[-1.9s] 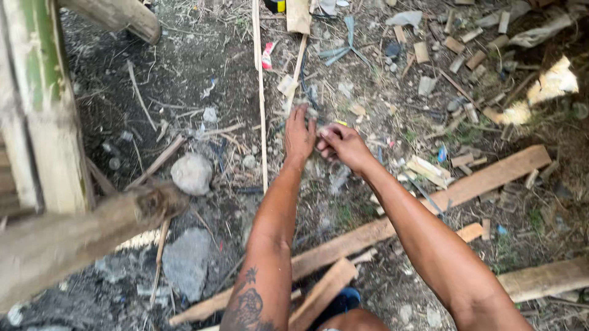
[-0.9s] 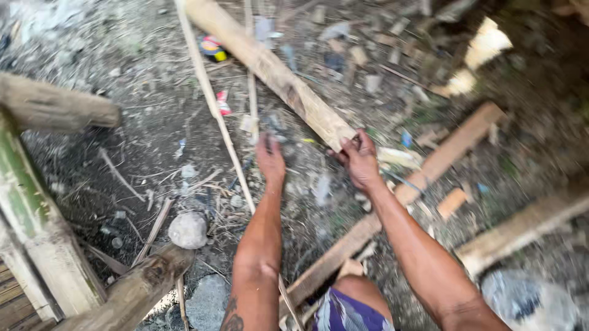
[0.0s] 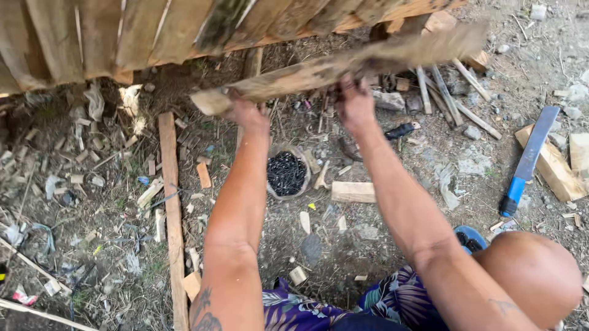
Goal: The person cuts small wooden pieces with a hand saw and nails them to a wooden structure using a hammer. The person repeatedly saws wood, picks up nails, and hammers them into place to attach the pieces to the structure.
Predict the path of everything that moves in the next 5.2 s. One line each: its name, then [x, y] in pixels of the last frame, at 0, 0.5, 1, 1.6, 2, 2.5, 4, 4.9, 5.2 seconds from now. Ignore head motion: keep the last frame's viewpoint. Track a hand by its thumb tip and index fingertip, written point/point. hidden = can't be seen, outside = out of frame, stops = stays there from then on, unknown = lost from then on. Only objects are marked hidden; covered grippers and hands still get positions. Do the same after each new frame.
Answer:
bamboo slat: [341, 67] [425, 0] outside outside outside outside outside outside outside
machete with blue handle: [530, 158] [530, 158] [530, 158] [530, 158] [530, 158] [530, 158] [473, 57] outside outside
left hand: [230, 89]/[236, 88] [383, 44]/[376, 41] [376, 9]/[372, 14] [369, 6]/[368, 9] outside outside outside [550, 194]/[538, 176] [534, 194]/[524, 182]
right hand: [345, 77]/[344, 73] outside outside outside outside [512, 84]/[525, 86] [483, 106]/[489, 101] outside outside

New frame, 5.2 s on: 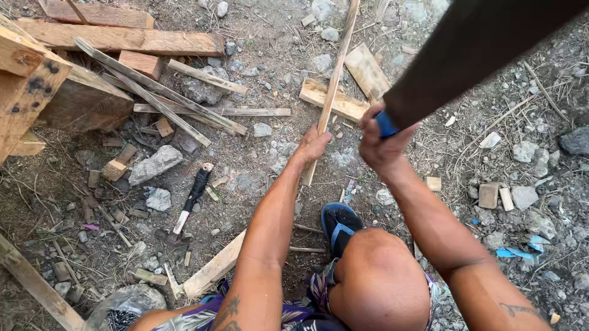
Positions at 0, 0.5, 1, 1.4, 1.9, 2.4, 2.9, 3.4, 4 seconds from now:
bamboo slat: [332, 92] [331, 88] [349, 98] [341, 88] [339, 89] [343, 89] [350, 89] [346, 98] [343, 98]
machete with blue handle: [469, 55] [417, 38] [351, 87] [425, 59] [472, 30] [359, 44] [349, 67] [344, 74] [361, 112]
left hand: [330, 136]/[322, 123] [329, 131]/[326, 126] [331, 142]/[315, 128] [337, 132]/[326, 123] [333, 132]/[325, 124] [342, 136]/[322, 122] [339, 143]/[318, 125] [342, 140]/[329, 131] [347, 140]/[329, 132]
right hand: [368, 120]/[378, 113] [412, 73]/[413, 72] [370, 121]/[375, 111] [371, 110]/[380, 99] [432, 76]/[445, 61] [384, 107]/[392, 96] [355, 126]/[362, 121] [359, 126]/[368, 118] [361, 123]/[371, 110]

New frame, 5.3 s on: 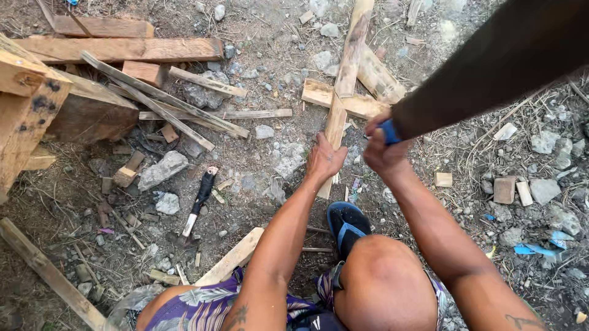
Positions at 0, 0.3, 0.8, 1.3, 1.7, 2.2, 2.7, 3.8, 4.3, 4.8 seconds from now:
bamboo slat: [338, 115] [327, 125] [326, 114] [326, 114] [327, 111] [286, 99] [87, 188] [31, 129] [21, 129] [4, 129]
machete with blue handle: [479, 74] [344, 90] [369, 74] [373, 86] [351, 62] [316, 95] [295, 140] stops
left hand: [345, 149]/[321, 137] [339, 144]/[314, 128] [328, 128]/[317, 116] [329, 125]/[313, 109] [329, 125]/[314, 109] [284, 114]/[277, 99] [65, 218]/[76, 219] [150, 308]/[155, 308] outside [48, 252]/[54, 232]
right hand: [377, 129]/[387, 122] [357, 137]/[362, 130] [349, 128]/[357, 113] [349, 129]/[353, 121] [351, 126]/[361, 112] [318, 130]/[320, 118] [87, 220]/[82, 204] [41, 114]/[33, 97] [34, 104]/[32, 88] [14, 106]/[18, 99]

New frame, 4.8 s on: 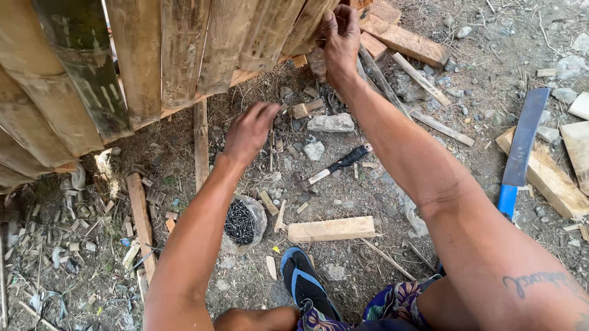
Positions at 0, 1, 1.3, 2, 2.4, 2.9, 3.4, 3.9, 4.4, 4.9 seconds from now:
bamboo slat: [308, 26] [584, 102] [577, 120] [567, 127] [553, 132] [542, 127] [525, 140] [528, 108] [389, 74] [318, 33]
machete with blue handle: [522, 152] [515, 165] [572, 150] [569, 136] [576, 138] [543, 132] [541, 133] [525, 130] [497, 127] [497, 127]
small dark nail: hidden hidden hidden hidden hidden hidden hidden hidden [393, 33] [325, 36]
left hand: [265, 115]/[277, 105] [559, 114]/[565, 105] [554, 132]/[559, 127] [543, 140]/[541, 136] [534, 142]/[535, 140] [530, 143]/[531, 140] [512, 151]/[524, 147] [507, 119]/[513, 117] [391, 41]/[389, 34] [284, 67]/[281, 65]
right hand: [328, 14]/[329, 12] [490, 202]/[522, 193] [534, 196]/[544, 193] [541, 184]/[544, 186] [546, 182]/[552, 184] [531, 186]/[538, 185] [532, 181]/[537, 182] [514, 182]/[526, 181] [402, 85]/[384, 64] [337, 23]/[336, 16]

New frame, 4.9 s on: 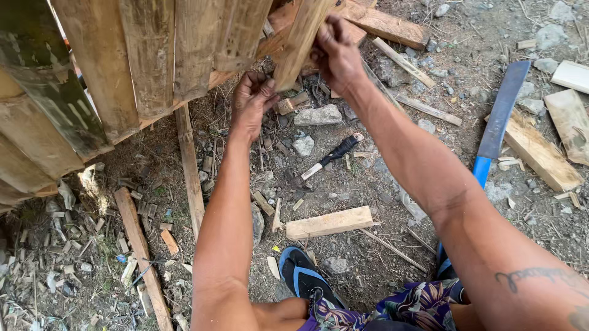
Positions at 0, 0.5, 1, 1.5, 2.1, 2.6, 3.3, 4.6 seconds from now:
bamboo slat: [301, 41] [276, 27] [271, 31] [271, 30] [258, 18] [231, 31] [203, 44] hidden
claw hammer with black grip: [327, 160] [327, 160] [327, 160] [327, 160] [327, 160] [322, 160] [330, 119] [309, 80]
small dark nail: [308, 44] [258, 50] [256, 58] [258, 55] hidden hidden hidden hidden
left hand: [270, 80]/[266, 78] [266, 57]/[259, 62] [265, 67]/[260, 67] [266, 64]/[262, 62] [269, 33]/[284, 29] [259, 35]/[265, 38] [258, 46]/[256, 47] [238, 39]/[271, 34]
right hand: [320, 30]/[317, 22] [291, 7]/[294, 1] [292, 7]/outside [290, 6]/outside [302, 8]/[305, 3] [336, 151]/[333, 144] [326, 99]/[335, 83] [327, 88]/[332, 76]

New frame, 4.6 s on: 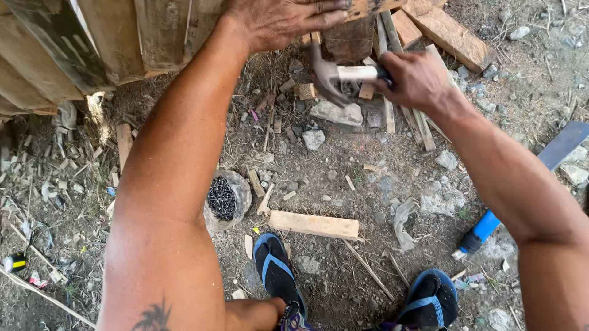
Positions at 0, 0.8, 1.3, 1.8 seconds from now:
claw hammer with black grip: [357, 74] [350, 69] [350, 66] [341, 113]
left hand: [293, 9]/[334, 15] [299, 24]/[336, 11] [307, 28]/[340, 16] [272, 40]/[310, 32]
right hand: [376, 94]/[386, 82] [375, 86]/[385, 78] [366, 87]/[377, 78] [355, 115]/[372, 106]

